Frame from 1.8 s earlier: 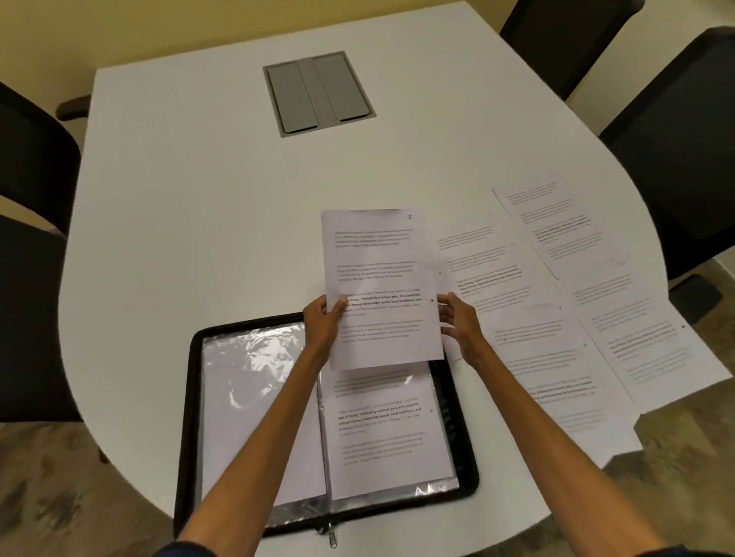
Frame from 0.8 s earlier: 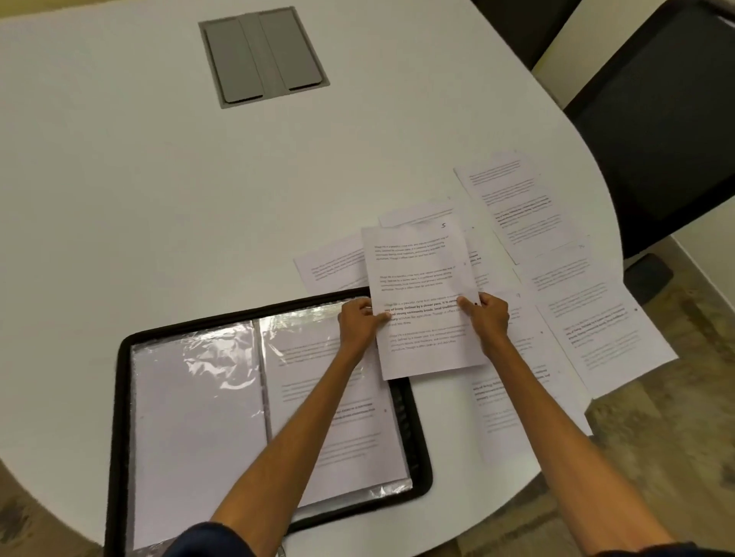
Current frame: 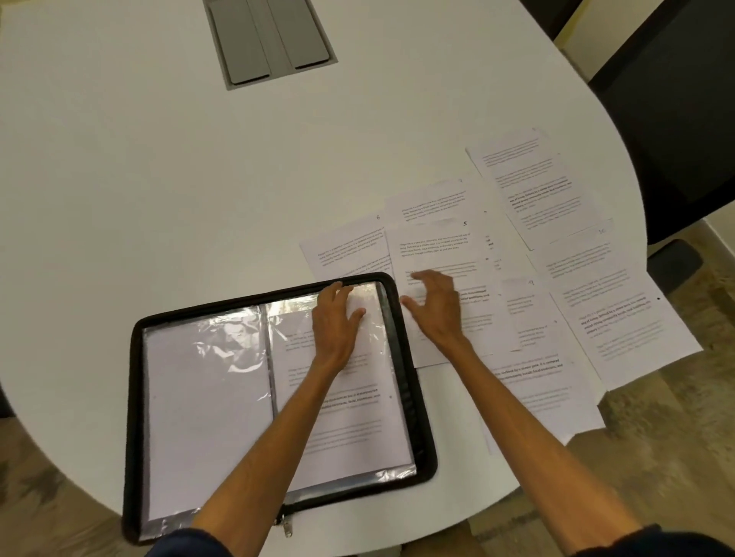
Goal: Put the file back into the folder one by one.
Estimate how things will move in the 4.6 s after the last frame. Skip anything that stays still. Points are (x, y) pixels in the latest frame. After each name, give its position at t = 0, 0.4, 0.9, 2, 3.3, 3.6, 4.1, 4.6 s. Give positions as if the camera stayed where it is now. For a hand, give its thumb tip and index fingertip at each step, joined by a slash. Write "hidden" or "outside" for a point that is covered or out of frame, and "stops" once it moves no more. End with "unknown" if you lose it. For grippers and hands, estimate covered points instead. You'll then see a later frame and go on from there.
printed paper sheet marked 5: (448, 289) (448, 289) (448, 289) (448, 289) (448, 289) (448, 289) (445, 294) (416, 265)
clear plastic sleeve with printed page: (338, 388) (338, 388) (326, 390) (198, 421) (206, 410) stops
left hand: (363, 308)/(349, 287) (333, 326)/(330, 308) (304, 316)/(307, 315) (138, 374)/(121, 349) (337, 301)/(340, 291) (411, 289)/(401, 266) (413, 284)/(393, 253) (380, 246)/(360, 233)
right hand: (401, 300)/(414, 277) (357, 323)/(367, 292) (337, 310)/(364, 280) (237, 350)/(236, 338) (378, 288)/(385, 276) (451, 287)/(477, 268) (465, 282)/(494, 265) (453, 253)/(453, 250)

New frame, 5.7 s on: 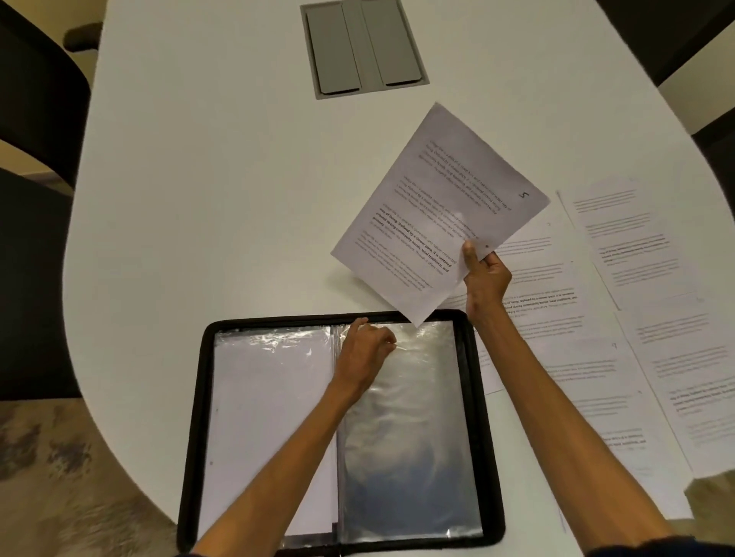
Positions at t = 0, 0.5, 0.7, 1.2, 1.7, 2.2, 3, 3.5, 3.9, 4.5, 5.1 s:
printed paper sheet marked 5: (439, 212) (414, 244) (425, 237) (426, 212) (412, 228) (414, 258) (421, 252) (414, 260) (410, 261) (394, 280) (388, 287)
left hand: (390, 341)/(390, 345) (400, 346)/(396, 336) (398, 342)/(392, 339) (394, 336)/(394, 338) (394, 338)/(395, 336) (383, 330)/(384, 332) (350, 331)/(347, 331) (347, 336)/(344, 331) (346, 336)/(345, 332) (346, 318)/(343, 302) (346, 302)/(335, 289)
right hand: (464, 246)/(466, 243) (445, 262)/(447, 258) (455, 256)/(458, 252) (449, 250)/(451, 243) (442, 259)/(441, 255) (445, 266)/(446, 262) (451, 264)/(452, 259) (454, 268)/(457, 261) (448, 263)/(452, 257) (432, 272)/(431, 265) (428, 276)/(428, 272)

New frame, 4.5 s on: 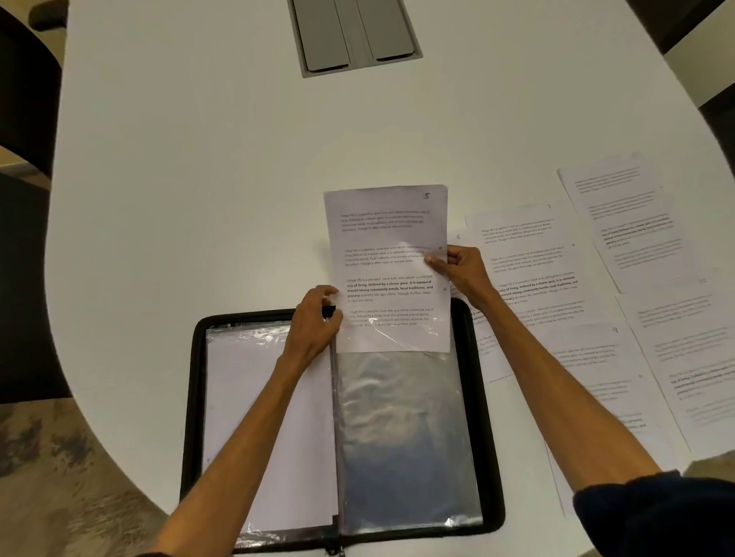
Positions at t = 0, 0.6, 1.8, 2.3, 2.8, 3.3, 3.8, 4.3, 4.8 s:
printed paper sheet marked 5: (389, 270) (383, 277) (396, 343) (394, 368) (385, 398) (401, 388) (399, 394) (402, 409) (387, 429)
clear plastic sleeve: (404, 419) (402, 418) (402, 418) (402, 418) (388, 425) (405, 422) (404, 420) (404, 419) (387, 438)
left hand: (341, 310)/(337, 293) (340, 294)/(329, 280) (343, 312)/(336, 300) (343, 306)/(343, 284) (354, 343)/(339, 314) (362, 349)/(342, 312) (396, 336)/(385, 305) (388, 348)/(375, 311) (422, 405)/(388, 367)
right hand: (428, 260)/(428, 253) (424, 265)/(425, 260) (424, 278)/(427, 276) (429, 293)/(429, 277) (420, 321)/(422, 305) (435, 319)/(439, 306) (438, 338)/(441, 319) (436, 362)/(438, 352) (398, 352)/(394, 346)

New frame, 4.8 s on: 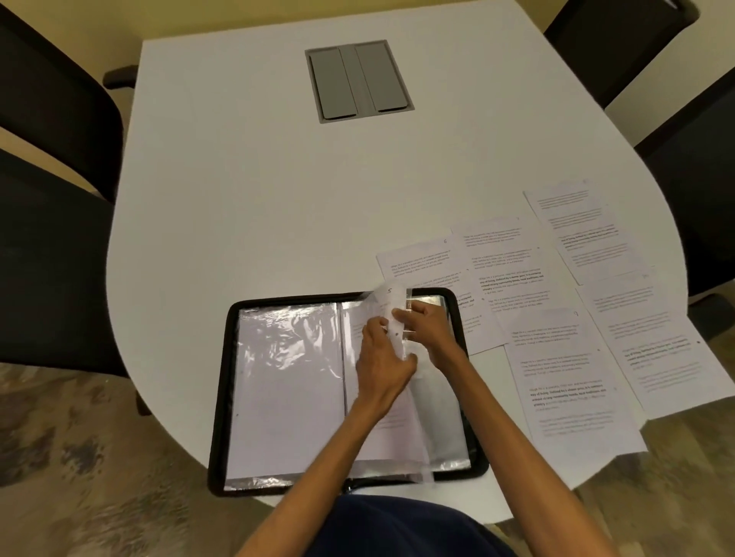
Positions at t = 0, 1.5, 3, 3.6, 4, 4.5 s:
printed paper sheet marked 5: (388, 385) (288, 385) stops
printed paper sheet marked 6: (427, 273) (427, 273) (438, 276) (451, 220) (444, 240) (393, 245)
clear plastic sleeve: (388, 388) (287, 388) stops
left hand: (415, 352)/(388, 324) (356, 344)/(356, 330) (409, 291)/(397, 277) (422, 260)/(406, 251) (415, 249)/(405, 243) (361, 251)/(356, 248)
right hand: (396, 314)/(393, 310) (402, 331)/(403, 317) (486, 279)/(483, 280) (499, 229)/(498, 225) (489, 235)/(489, 227) (432, 251)/(435, 243)

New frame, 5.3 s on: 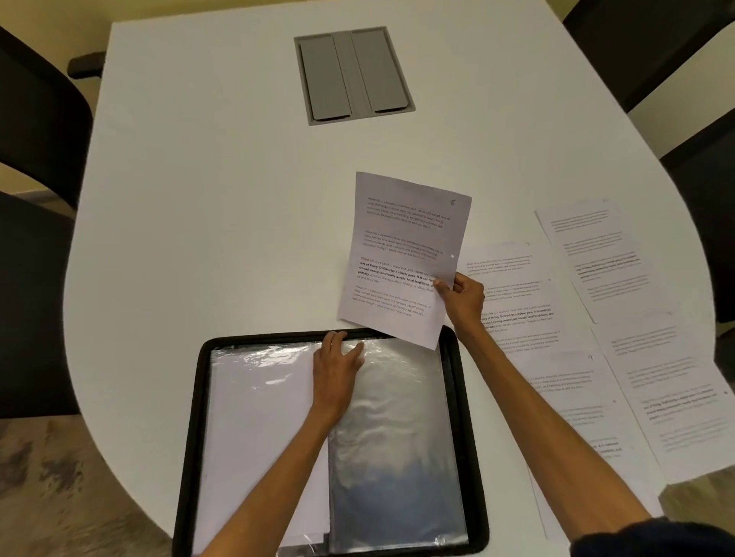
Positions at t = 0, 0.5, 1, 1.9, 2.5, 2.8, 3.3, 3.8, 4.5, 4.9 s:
printed paper sheet marked 6: (402, 260) (391, 255) (393, 250) (391, 279) (391, 285) (380, 294) (382, 316) (385, 340) (384, 373) (389, 391)
left hand: (359, 367)/(360, 353) (365, 356)/(366, 358) (382, 346)/(382, 349) (378, 346)/(376, 344) (333, 345)/(337, 337) (333, 342)/(336, 335) (341, 319)/(318, 302) (344, 333)/(340, 322) (347, 336)/(337, 324) (339, 333)/(345, 312)
right hand: (436, 280)/(440, 271) (423, 282)/(427, 274) (419, 284)/(423, 277) (423, 296)/(426, 288) (425, 292)/(428, 282) (418, 301)/(419, 292) (415, 321)/(414, 310) (423, 311)/(424, 318) (418, 321)/(423, 331) (419, 318)/(422, 299)

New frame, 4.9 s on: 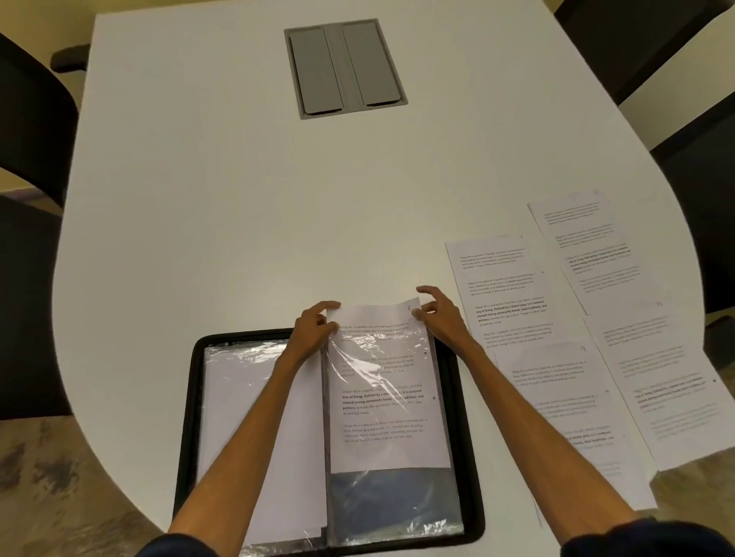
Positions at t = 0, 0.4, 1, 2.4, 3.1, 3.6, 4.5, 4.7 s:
printed paper sheet marked 6: (385, 386) (385, 409) (388, 424) (259, 437) (257, 431) stops
printed paper sheet: (504, 301) (504, 301) (504, 301) (504, 301) (504, 301) (504, 301) (501, 298) (491, 293)
clear plastic sleeve: (389, 432) (389, 432) (390, 436) (256, 451) (257, 433) stops
left hand: (333, 328)/(340, 308) (342, 332)/(341, 333) (338, 348)/(334, 346) (200, 418)/(185, 390) (285, 397)/(284, 391) (395, 345)/(388, 334) (497, 313)/(460, 286) (484, 306)/(448, 286)
right hand: (413, 312)/(416, 293) (414, 322)/(410, 321) (411, 355)/(417, 322) (277, 437)/(273, 405) (316, 384)/(317, 374) (462, 335)/(461, 328) (531, 305)/(557, 288) (532, 302)/(552, 285)

